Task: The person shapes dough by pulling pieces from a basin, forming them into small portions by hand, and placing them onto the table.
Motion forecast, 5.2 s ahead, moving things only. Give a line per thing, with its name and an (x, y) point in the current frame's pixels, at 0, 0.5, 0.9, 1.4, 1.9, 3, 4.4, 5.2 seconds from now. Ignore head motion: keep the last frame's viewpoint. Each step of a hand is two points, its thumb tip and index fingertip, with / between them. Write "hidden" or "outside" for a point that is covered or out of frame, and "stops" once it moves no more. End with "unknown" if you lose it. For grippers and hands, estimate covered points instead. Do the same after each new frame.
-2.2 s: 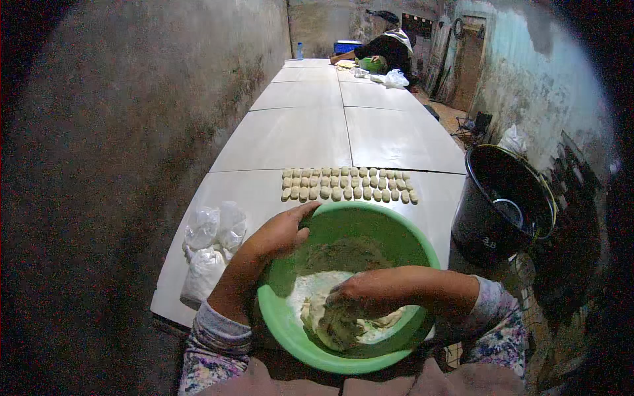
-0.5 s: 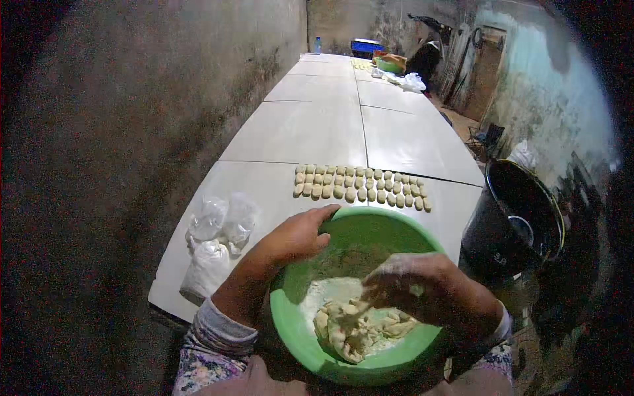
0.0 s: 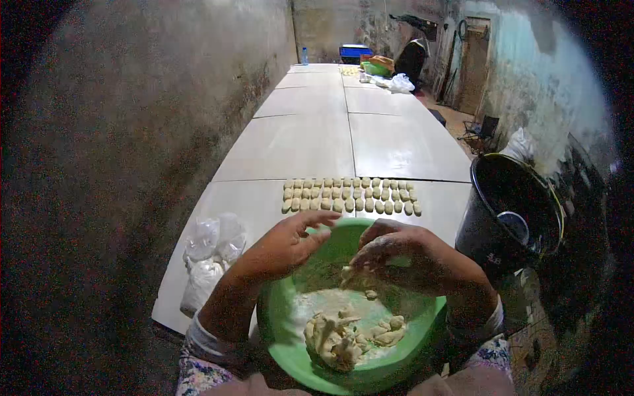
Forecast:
small dough piece: (348, 272) (351, 232) (347, 235) (351, 243) (350, 248) (349, 241) (358, 243) (359, 250)
left hand: (329, 230)/(334, 219) (346, 241)/(349, 234) (348, 244)/(349, 232) (355, 254)/(361, 245) (357, 245)/(366, 246) (349, 244)/(364, 228) (361, 253)/(365, 259) (360, 253)/(367, 258)
right hand: (371, 271)/(360, 259) (368, 246)/(367, 224) (368, 261)/(361, 239) (377, 250)/(365, 235) (368, 258)/(355, 233) (387, 325)/(380, 320) (375, 265)/(366, 241) (369, 268)/(360, 248)

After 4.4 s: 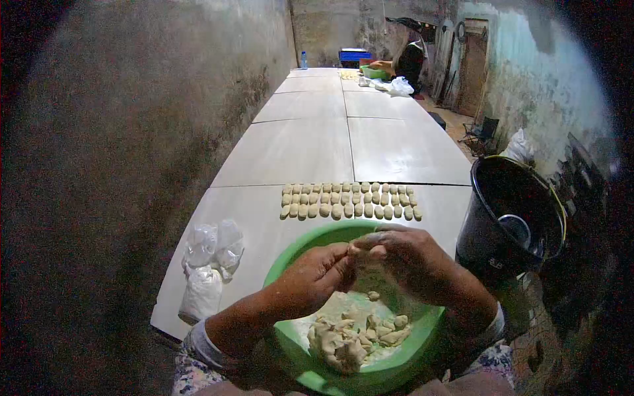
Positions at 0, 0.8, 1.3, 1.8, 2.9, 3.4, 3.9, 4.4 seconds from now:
small dough piece: (355, 250) (356, 258) (355, 267) (363, 267) (323, 255) (345, 247) (344, 249) (360, 253)
left hand: (358, 261)/(362, 267) (356, 261)/(364, 266) (359, 267)/(369, 276) (360, 265)/(353, 285) (329, 235)/(329, 269) (346, 250)/(358, 227) (343, 246)/(351, 251) (349, 257)/(356, 246)
right hand: (372, 273)/(363, 248) (365, 277)/(357, 256) (368, 269)/(375, 262) (388, 213)/(388, 219) (369, 314)/(364, 301) (355, 321)/(353, 308) (368, 264)/(380, 246) (359, 256)/(368, 244)

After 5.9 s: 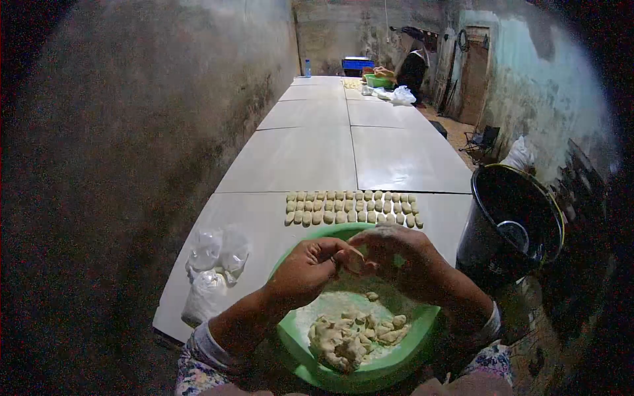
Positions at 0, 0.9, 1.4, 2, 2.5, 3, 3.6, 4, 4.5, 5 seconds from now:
small dough piece: (354, 260) (359, 260) (354, 269) (357, 246) (353, 264) (354, 253) (364, 260) (357, 263) stops
left hand: (349, 254)/(359, 257) (362, 263)/(364, 270) (364, 270)/(365, 272) (353, 248)/(352, 242) (351, 258)/(355, 252) (357, 263)/(369, 258) (359, 260)/(368, 283) (359, 268)/(357, 283) (370, 271)/(368, 264) (361, 267)/(357, 281)
right hand: (367, 267)/(359, 241) (370, 253)/(379, 253) (361, 265)/(364, 254) (370, 242)/(366, 262) (359, 264)/(347, 239) (365, 255)/(374, 248) (364, 263)/(367, 252) (369, 253)/(352, 241) (365, 268)/(377, 260) (370, 270)/(370, 257)

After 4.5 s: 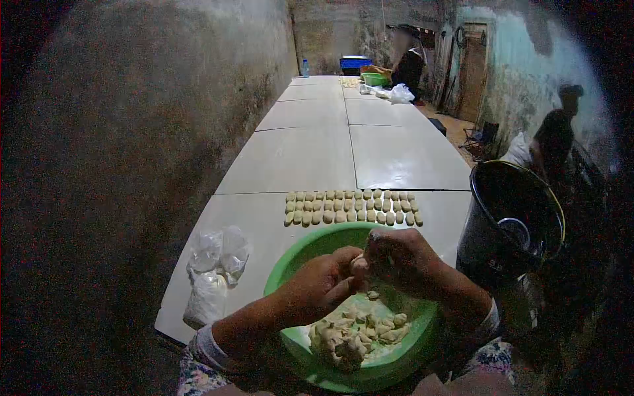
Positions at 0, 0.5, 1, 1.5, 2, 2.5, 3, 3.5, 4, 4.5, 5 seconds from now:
small dough piece: (359, 264) (358, 263) (362, 261) (353, 252) (361, 254) (355, 255) (357, 261) (352, 258) (357, 260) (360, 267) (361, 266)
left hand: (367, 270)/(367, 263) (358, 267)/(356, 281) (362, 262)/(357, 274) (354, 254)/(352, 246) (349, 266)/(356, 250) (351, 261)/(351, 253) (360, 261)/(361, 279) (350, 253)/(369, 262) (359, 258)/(369, 265) (371, 275)/(373, 279) (373, 282)/(373, 275)
right hand: (363, 267)/(375, 259) (368, 269)/(368, 257) (371, 260)/(362, 247) (371, 256)/(365, 244) (374, 267)/(376, 251) (365, 260)/(372, 251) (365, 265)/(362, 266) (371, 273)/(356, 252) (367, 266)/(374, 253) (360, 274)/(369, 262) (360, 260)/(362, 267)

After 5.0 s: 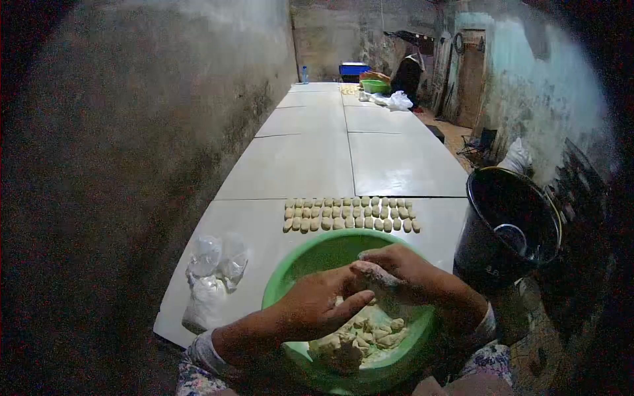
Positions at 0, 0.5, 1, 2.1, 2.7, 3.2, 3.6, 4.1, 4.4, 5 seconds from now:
small dough piece: (358, 271) (367, 273) (368, 271) (366, 261) (366, 276) (362, 269) (267, 191) (276, 205) stops
left hand: (369, 286)/(370, 280) (365, 278)/(356, 299) (363, 279)/(355, 298) (367, 281)/(368, 289) (362, 284)/(362, 298) (361, 274)/(369, 266) (275, 185)/(274, 181) (278, 197)/(275, 197) (279, 196)/(275, 200) (282, 191)/(269, 188)
right hand: (357, 265)/(359, 273) (370, 248)/(361, 267) (372, 241)/(366, 266) (360, 264)/(360, 278) (388, 267)/(367, 255) (371, 275)/(362, 267) (402, 265)/(395, 237) (397, 276)/(385, 253) (389, 276)/(378, 252) (392, 278)/(383, 255)

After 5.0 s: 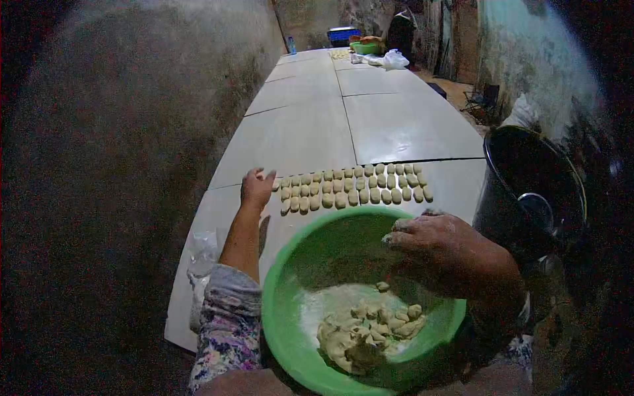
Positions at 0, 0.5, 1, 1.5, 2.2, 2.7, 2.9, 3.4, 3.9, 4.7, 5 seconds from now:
large dough lump: (351, 345) (354, 345) (361, 351) (377, 343) (380, 347) (374, 338) stops
small dough piece: hidden hidden hidden hidden (288, 367) (318, 333) (374, 319) (344, 258) (361, 250) (350, 272) (365, 279)
left hand: (274, 171)/(260, 169) (335, 358)/(338, 339) (344, 347)/(349, 333) (369, 360)/(366, 341) (291, 367)/(279, 365) (314, 326)/(326, 311) (377, 311)/(368, 261) (366, 283)/(350, 187) (360, 279)/(360, 192) (365, 275)/(347, 182) (365, 291)/(365, 195)
right hand: (404, 273)/(392, 245) (387, 329)/(379, 304) (379, 344)/(371, 326) (380, 352)/(346, 311) (398, 357)/(363, 352) (386, 363)/(384, 329) (395, 347)/(385, 295) (387, 261)/(366, 232) (366, 268)/(354, 237) (374, 285)/(351, 261) (376, 286)/(366, 265)

